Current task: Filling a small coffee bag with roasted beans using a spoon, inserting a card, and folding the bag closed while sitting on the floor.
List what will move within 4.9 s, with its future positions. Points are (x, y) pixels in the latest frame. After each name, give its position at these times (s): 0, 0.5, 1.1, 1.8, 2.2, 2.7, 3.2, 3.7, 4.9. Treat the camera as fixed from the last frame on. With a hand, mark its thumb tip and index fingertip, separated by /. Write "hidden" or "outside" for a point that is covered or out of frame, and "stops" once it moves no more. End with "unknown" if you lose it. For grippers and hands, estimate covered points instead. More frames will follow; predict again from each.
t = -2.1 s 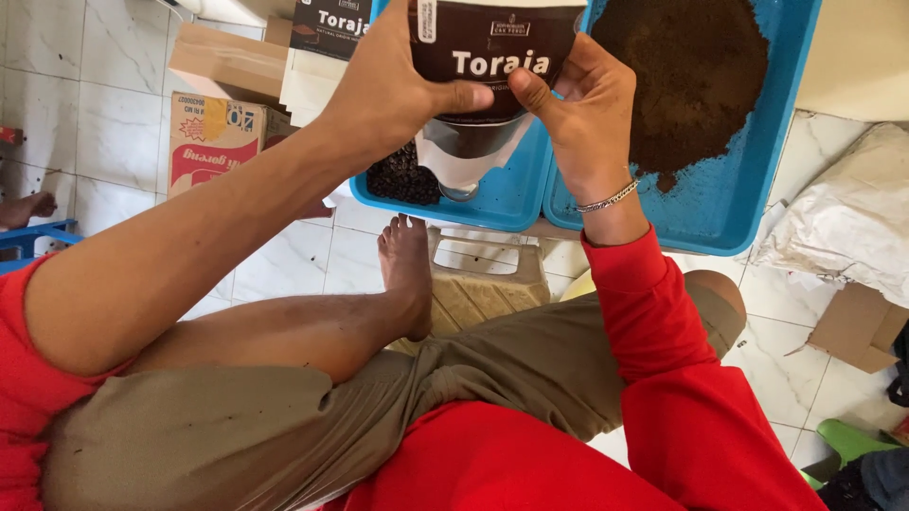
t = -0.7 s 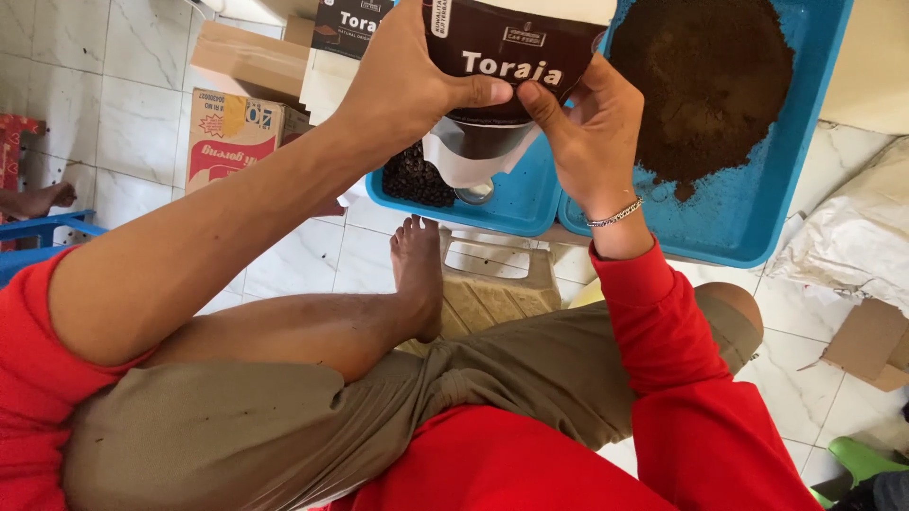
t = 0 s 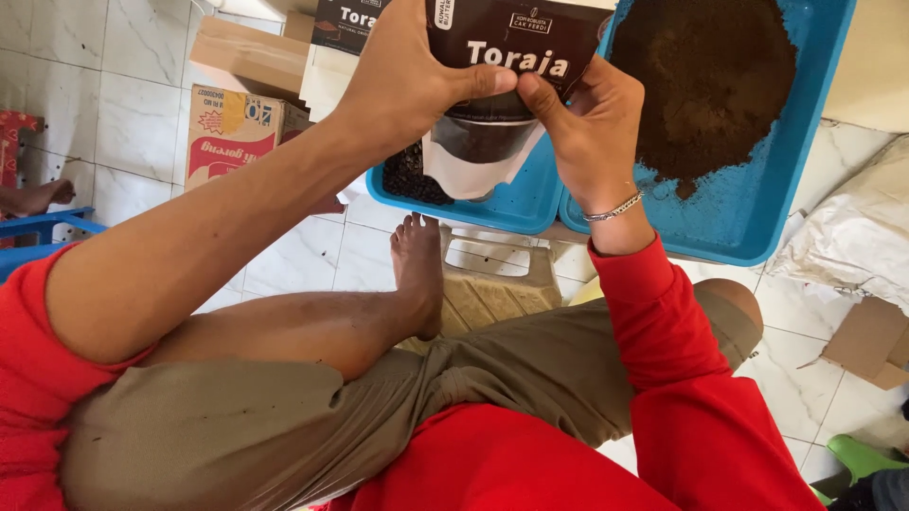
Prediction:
brown and white Toraja coffee pouch with beans: (501, 85) (509, 99) (497, 103) (512, 95) (502, 108) (506, 120) (503, 121) (529, 102) (518, 106)
left hand: (506, 85)/(487, 39) (502, 70)/(489, 65) (487, 41)/(484, 27) (493, 48)/(491, 38) (492, 70)/(487, 44) (505, 80)/(498, 65) (503, 79)/(496, 58) (491, 60)/(481, 46) (502, 72)/(496, 40)
right hand: (523, 87)/(528, 58) (542, 68)/(541, 46) (556, 61)/(539, 55) (564, 57)/(571, 51) (543, 67)/(544, 41) (523, 78)/(528, 66) (521, 79)/(523, 76) (558, 56)/(561, 47) (543, 62)/(549, 53)

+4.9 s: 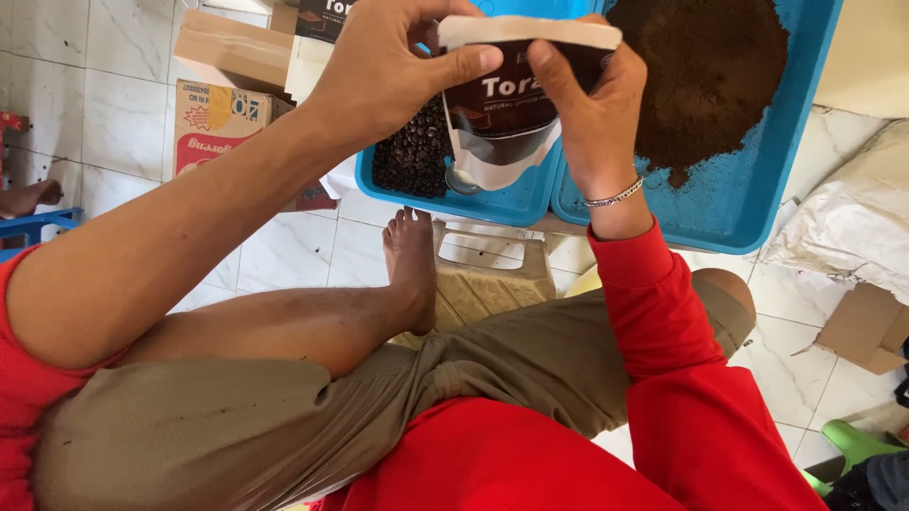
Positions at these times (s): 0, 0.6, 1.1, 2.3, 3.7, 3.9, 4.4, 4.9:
brown and white Toraja coffee pouch with beans: (511, 99) (499, 107) (486, 116) (482, 122) (489, 104) (486, 99) (476, 88) (459, 74)
left hand: (494, 65)/(488, 32) (488, 64)/(483, 45) (474, 76)/(470, 71) (479, 97)/(470, 82) (451, 66)/(446, 58) (443, 34)/(429, 45) (426, 17)/(429, 34) (428, 13)/(429, 22)
right hand: (536, 54)/(542, 44) (514, 70)/(522, 68) (488, 87)/(500, 75) (493, 92)/(511, 86) (542, 51)/(533, 85) (559, 42)/(543, 69) (550, 43)/(539, 73) (473, 124)/(470, 85)

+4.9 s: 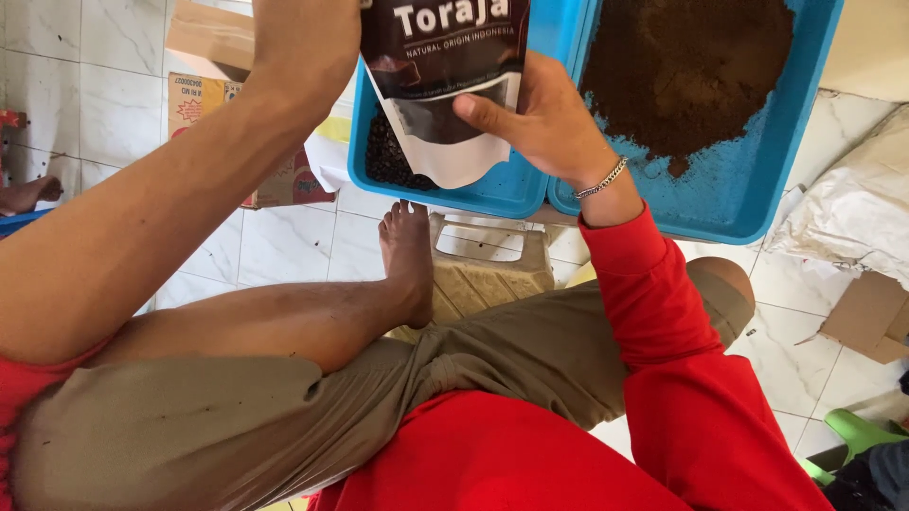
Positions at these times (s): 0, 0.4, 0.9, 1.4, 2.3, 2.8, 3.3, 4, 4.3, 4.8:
brown and white Toraja coffee pouch with beans: (446, 60) (438, 40) (460, 28) (469, 33) (466, 34) (480, 52) (472, 55) (471, 57) (465, 61) (467, 72)
left hand: outside/(413, 7) outside/(410, 4) outside (438, 14)/(429, 5) (414, 14)/(428, 22) (425, 12)/(427, 18) (454, 51)/(447, 39) (461, 75)/(450, 33) (454, 68)/(438, 24) (463, 73)/(443, 36)
right hand: (462, 113)/(458, 71) (452, 144)/(465, 63) (465, 105)/(483, 24) (466, 113)/(485, 37) (476, 98)/(479, 45) (501, 61)/(502, 38) (518, 42)/(512, 31) (506, 51)/(509, 34) (499, 58)/(499, 34) (487, 74)/(488, 56)

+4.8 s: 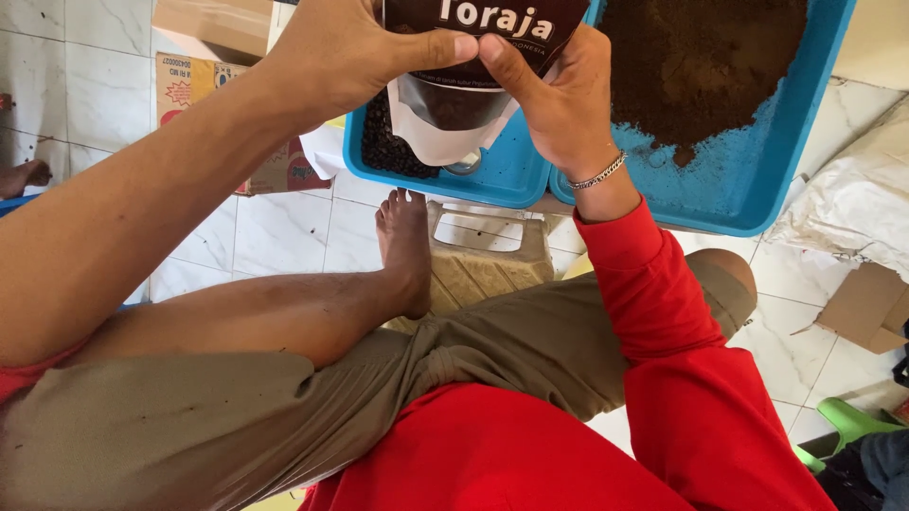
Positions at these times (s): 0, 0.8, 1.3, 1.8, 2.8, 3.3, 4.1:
brown and white Toraja coffee pouch with beans: (469, 51) (462, 52) (459, 43) (447, 38) (420, 53) (429, 55) (495, 60)
left hand: (464, 52)/(444, 12) (457, 47)/(439, 12) (450, 36)/(433, 15) outside outside/(386, 12) outside/(412, 4) (463, 15)/(433, 14)
right hand: (490, 53)/(491, 34) (494, 53)/(490, 33) (487, 44)/(489, 21) (499, 21)/(493, 8) (524, 18)/outside (548, 8)/outside (518, 22)/(522, 11)

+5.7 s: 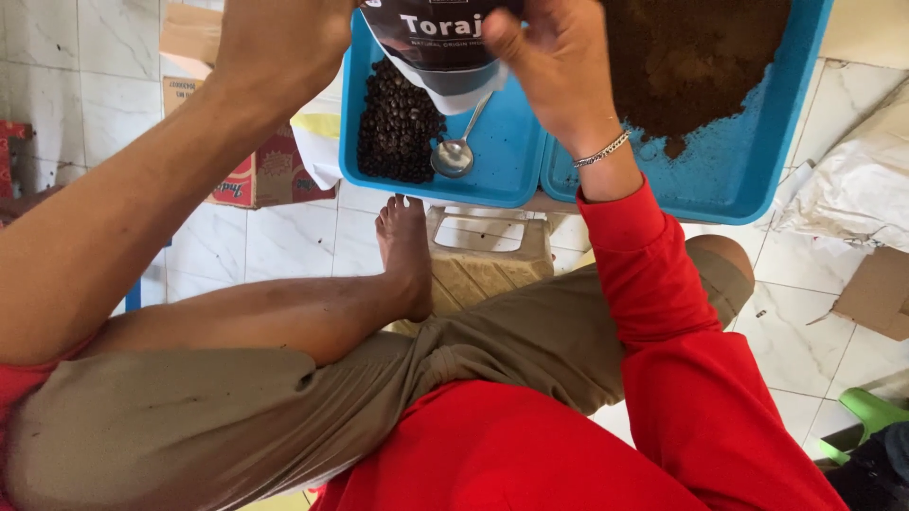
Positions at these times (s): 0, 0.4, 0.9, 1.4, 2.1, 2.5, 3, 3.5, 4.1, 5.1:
brown and white Toraja coffee pouch with beans: (445, 34) (429, 21) (494, 3) hidden hidden hidden hidden hidden hidden hidden
left hand: outside outside outside outside outside outside outside (378, 6)/outside (389, 46)/(397, 9) (117, 57)/(128, 66)
right hand: (491, 38)/outside (436, 127)/(436, 69) (536, 31)/(513, 5) unknown

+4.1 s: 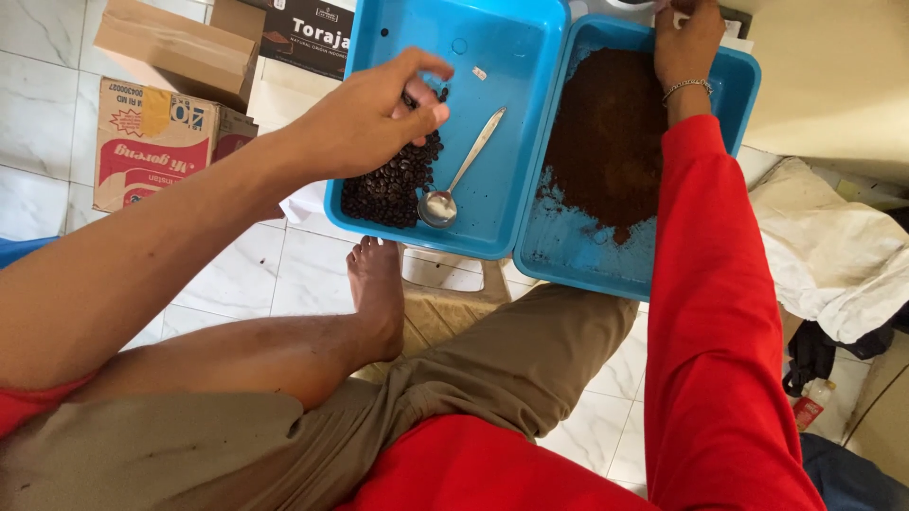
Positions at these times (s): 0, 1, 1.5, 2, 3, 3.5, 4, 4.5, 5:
left hand: (438, 115)/(445, 79) (101, 51)/(108, 60) (380, 274)/(333, 226) (278, 255)/(267, 274) (354, 291)/(334, 297) (400, 268)/(371, 259) (431, 296)/(406, 258) (413, 313)/(414, 259) (433, 318)/(449, 276)
right hand: outside (408, 314)/(412, 284) (391, 305)/(409, 284) (388, 266)/(404, 280) (464, 264)/(466, 254) (530, 310)/(525, 295) (555, 347)/(554, 327) (527, 336)/(526, 320) (429, 364)/(432, 357)

